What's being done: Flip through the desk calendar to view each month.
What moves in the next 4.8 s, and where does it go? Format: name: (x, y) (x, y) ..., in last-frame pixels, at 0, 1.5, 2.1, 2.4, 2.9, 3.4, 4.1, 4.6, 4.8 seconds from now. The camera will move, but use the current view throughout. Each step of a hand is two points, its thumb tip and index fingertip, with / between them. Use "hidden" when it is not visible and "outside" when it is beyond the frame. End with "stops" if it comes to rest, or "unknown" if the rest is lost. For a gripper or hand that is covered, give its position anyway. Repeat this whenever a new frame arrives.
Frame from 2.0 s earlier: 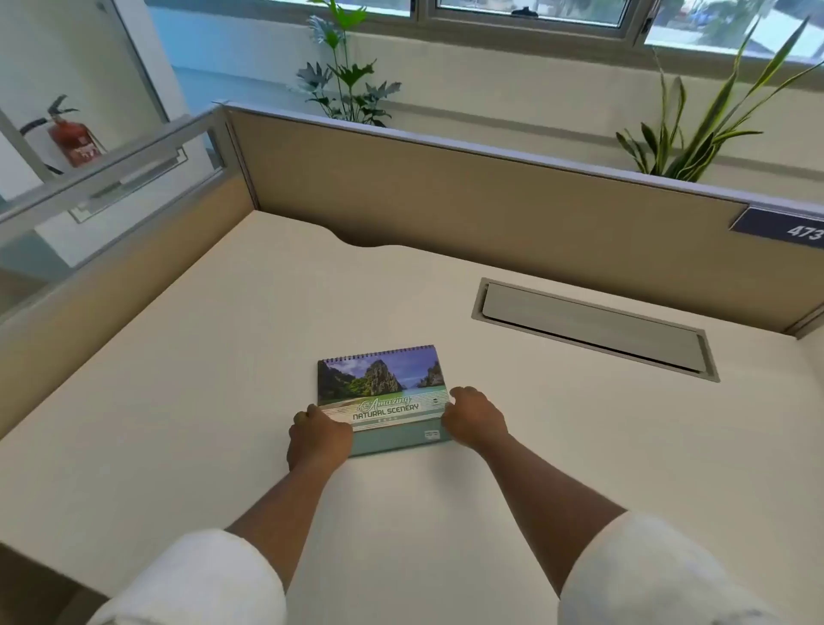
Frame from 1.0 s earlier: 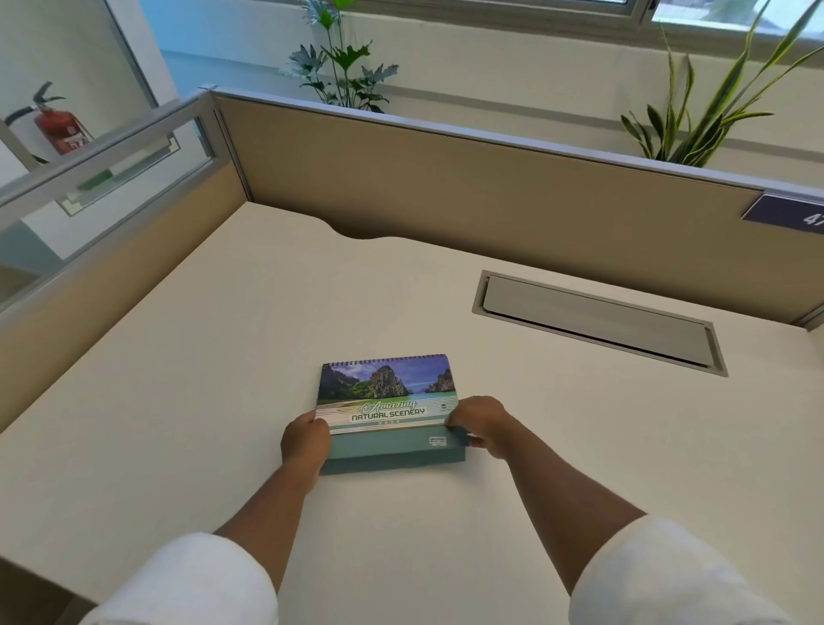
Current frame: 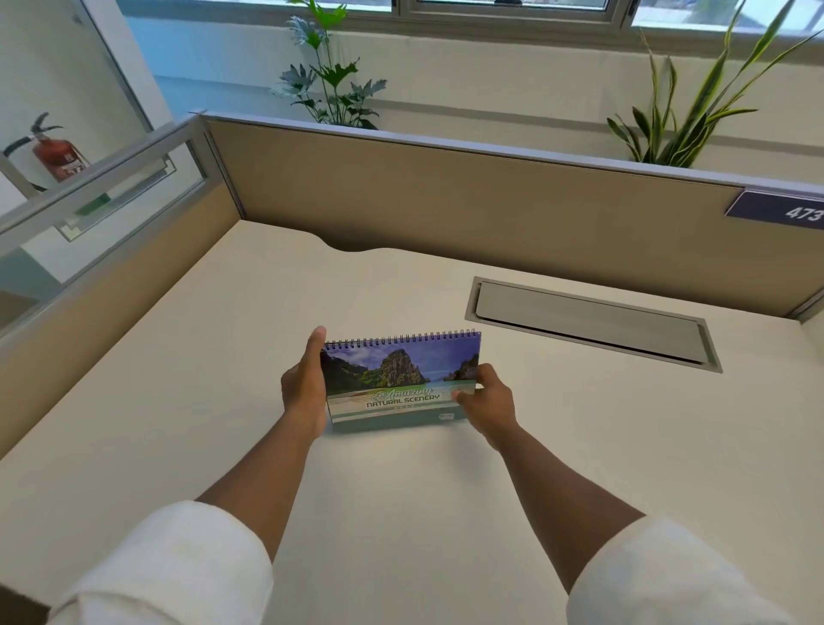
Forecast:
spiral-bound desk calendar: (400, 380) (401, 384) (407, 400) (406, 390) (399, 386) (401, 391) (402, 390) (409, 400) (403, 390)
left hand: (324, 330)/(329, 364) (299, 358)/(327, 382) (286, 387)/(325, 391) (316, 408)/(328, 409) (343, 402)/(331, 406) (341, 410)/(330, 406) (322, 397)/(331, 409) (310, 405)/(332, 421) (326, 400)/(334, 410)
right hand: (460, 394)/(466, 380) (465, 400)/(478, 399) (499, 349)/(445, 386) (520, 310)/(456, 349) (509, 298)/(453, 321) (468, 343)/(478, 351) (467, 385)/(478, 380) (515, 334)/(452, 383) (528, 310)/(455, 351)

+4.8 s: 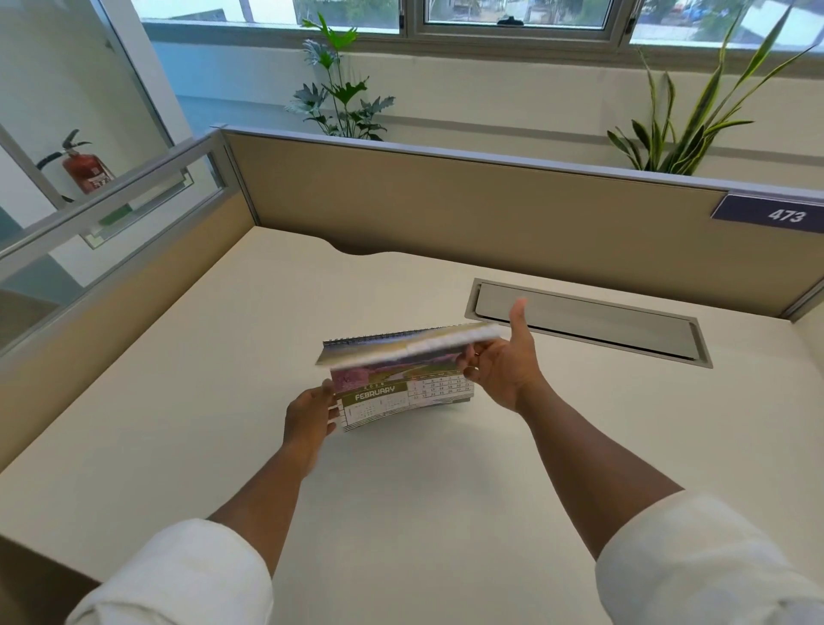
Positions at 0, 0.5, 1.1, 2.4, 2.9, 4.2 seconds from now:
left hand: (332, 384)/(339, 394) (348, 395)/(336, 396) (345, 396)/(334, 390) (341, 393)/(335, 390) (345, 397)/(334, 392) (334, 389)/(335, 390)
right hand: (517, 298)/(450, 338) (508, 299)/(462, 314) (477, 362)/(475, 365) (513, 298)/(448, 324) (507, 307)/(456, 328) (470, 373)/(474, 385)

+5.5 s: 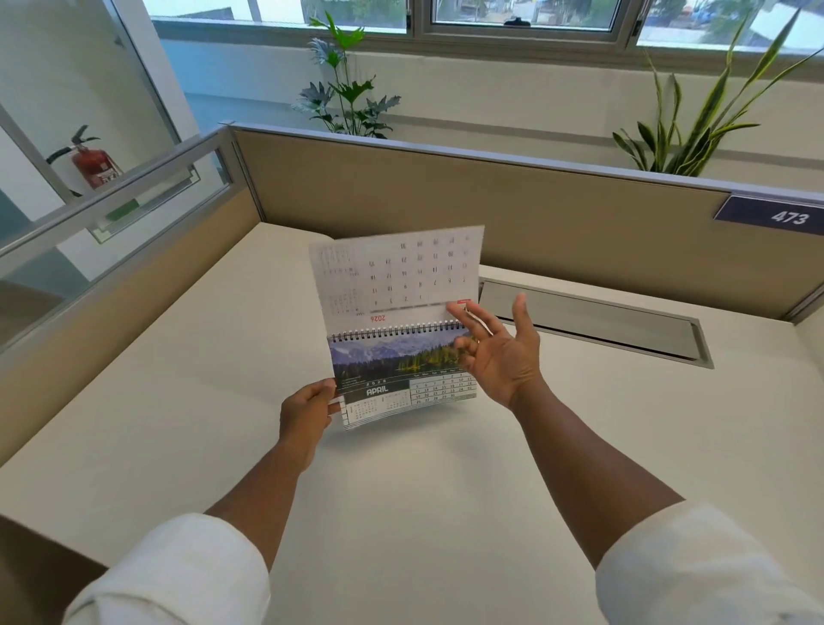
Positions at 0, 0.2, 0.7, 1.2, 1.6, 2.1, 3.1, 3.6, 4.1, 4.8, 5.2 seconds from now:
left hand: (329, 383)/(334, 384) (333, 392)/(337, 383) (344, 398)/(336, 383) (343, 398)/(335, 383) (340, 397)/(335, 386) (340, 394)/(336, 388) (337, 396)/(339, 386) (340, 394)/(337, 388) (337, 386)/(340, 388) (326, 382)/(340, 392) (320, 390)/(327, 376)
right hand: (515, 294)/(460, 306) (516, 297)/(467, 309) (497, 341)/(486, 351) (472, 370)/(476, 371) (472, 377)/(484, 376) (472, 374)/(480, 383) (480, 335)/(450, 356) (502, 298)/(459, 311) (499, 305)/(471, 318) (489, 340)/(461, 362) (516, 308)/(457, 336)

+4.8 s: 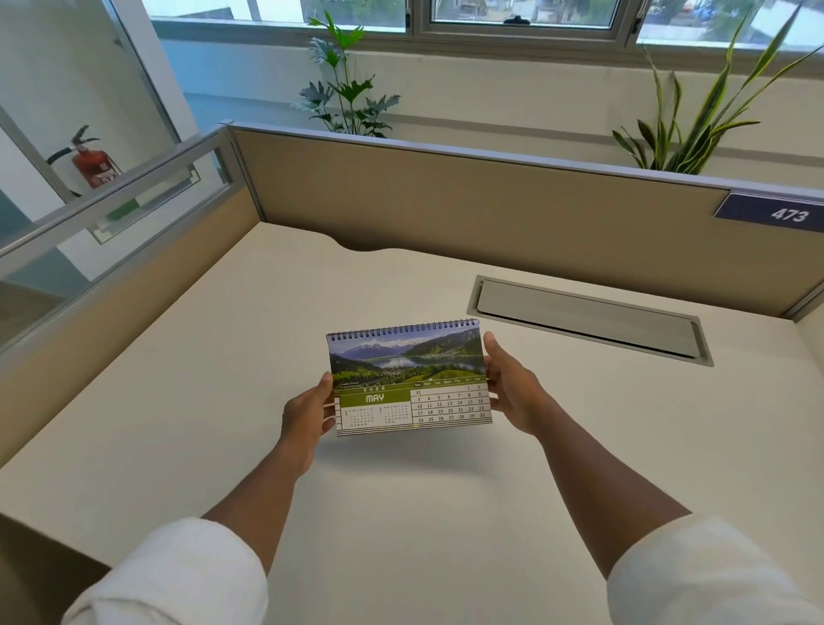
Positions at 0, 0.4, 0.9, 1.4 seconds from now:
left hand: (326, 381)/(340, 391) (319, 389)/(326, 375) (320, 386)/(334, 376) (344, 409)/(352, 402)
right hand: (488, 338)/(460, 361) (515, 306)/(455, 335) (504, 284)/(466, 297) (479, 314)/(457, 326)

